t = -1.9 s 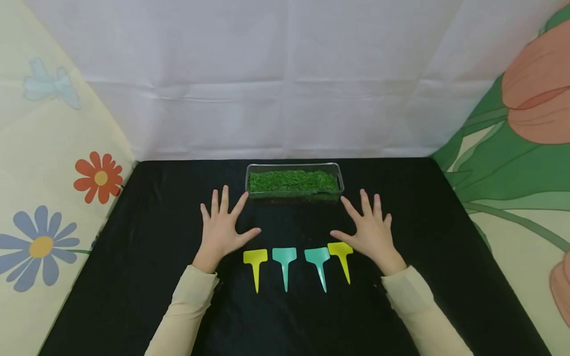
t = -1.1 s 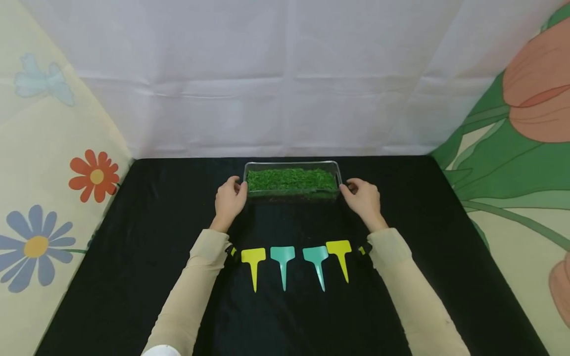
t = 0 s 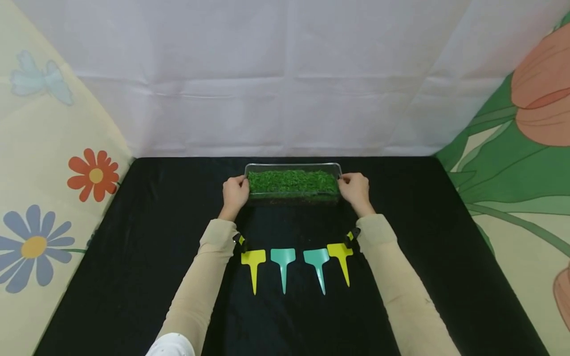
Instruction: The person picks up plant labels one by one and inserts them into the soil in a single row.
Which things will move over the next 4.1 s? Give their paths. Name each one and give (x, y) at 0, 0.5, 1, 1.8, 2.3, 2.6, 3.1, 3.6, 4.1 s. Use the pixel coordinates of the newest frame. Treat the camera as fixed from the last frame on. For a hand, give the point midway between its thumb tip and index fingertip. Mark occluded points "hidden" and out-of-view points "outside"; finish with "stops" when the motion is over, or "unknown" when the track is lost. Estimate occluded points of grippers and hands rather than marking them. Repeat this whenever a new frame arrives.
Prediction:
left hand: (259, 181) (258, 181) (258, 181) (257, 190) (256, 190) (255, 190) (257, 190) (250, 201) (248, 208)
right hand: (352, 177) (352, 176) (352, 176) (354, 179) (354, 178) (354, 178) (355, 177) (361, 178) (349, 192)

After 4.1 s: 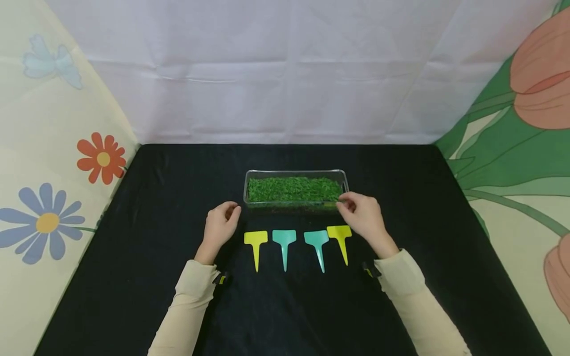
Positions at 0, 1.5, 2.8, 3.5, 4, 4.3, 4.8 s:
right hand: (350, 202) (273, 232) (276, 238) (277, 232) (268, 236) (269, 237) (270, 241)

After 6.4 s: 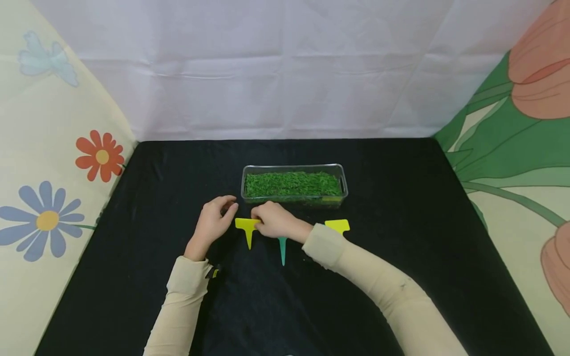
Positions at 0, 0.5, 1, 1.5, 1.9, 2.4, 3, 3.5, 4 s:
yellow T-shaped plant label: (248, 229) (250, 222) (251, 219) (252, 218) (254, 217) (252, 206) (250, 188) (251, 172) (258, 176)
left hand: (248, 203) (256, 212) (261, 216) (262, 220) (259, 217) (256, 205) (253, 186) (255, 171) (264, 174)
right hand: (266, 226) (268, 220) (269, 218) (270, 218) (273, 217) (292, 221) (311, 226) (317, 229) (320, 230)

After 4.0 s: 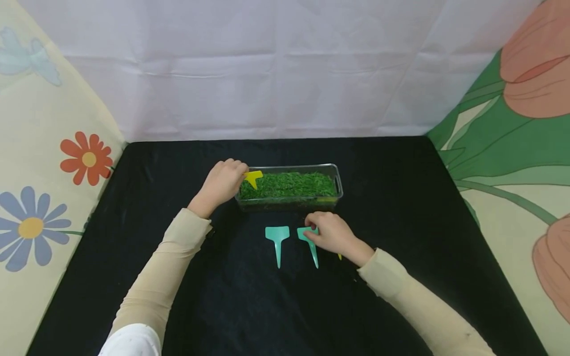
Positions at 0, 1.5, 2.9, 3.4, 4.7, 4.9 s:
left hand: (258, 176) (260, 180) (263, 181) (265, 178) (242, 211) (240, 217)
right hand: (316, 232) (318, 235) (317, 237) (318, 236) (325, 232) (327, 232)

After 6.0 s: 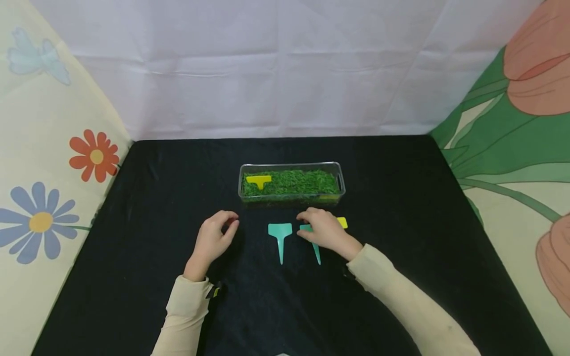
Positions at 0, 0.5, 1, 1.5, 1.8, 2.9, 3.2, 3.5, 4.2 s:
right hand: (308, 227) (296, 229) (298, 229) (302, 230) (299, 227) stops

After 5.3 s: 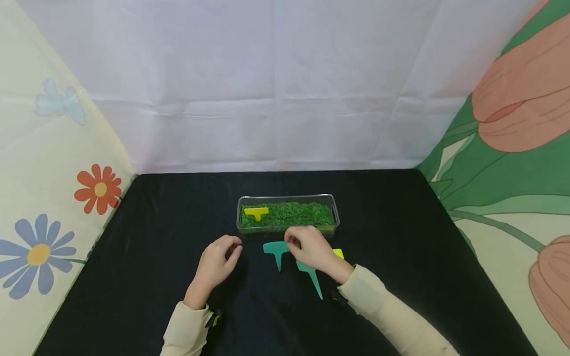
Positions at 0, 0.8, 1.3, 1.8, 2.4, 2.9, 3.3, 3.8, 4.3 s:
teal T-shaped plant label: (277, 251) (276, 250) (277, 249) (279, 245) (278, 222) (278, 208) (279, 204) stops
left hand: (253, 247) (281, 243) (284, 246) (286, 241) (284, 219) (284, 205) stops
right hand: (297, 244) (295, 243) (295, 243) (304, 247) (319, 253) (322, 255) (325, 258) stops

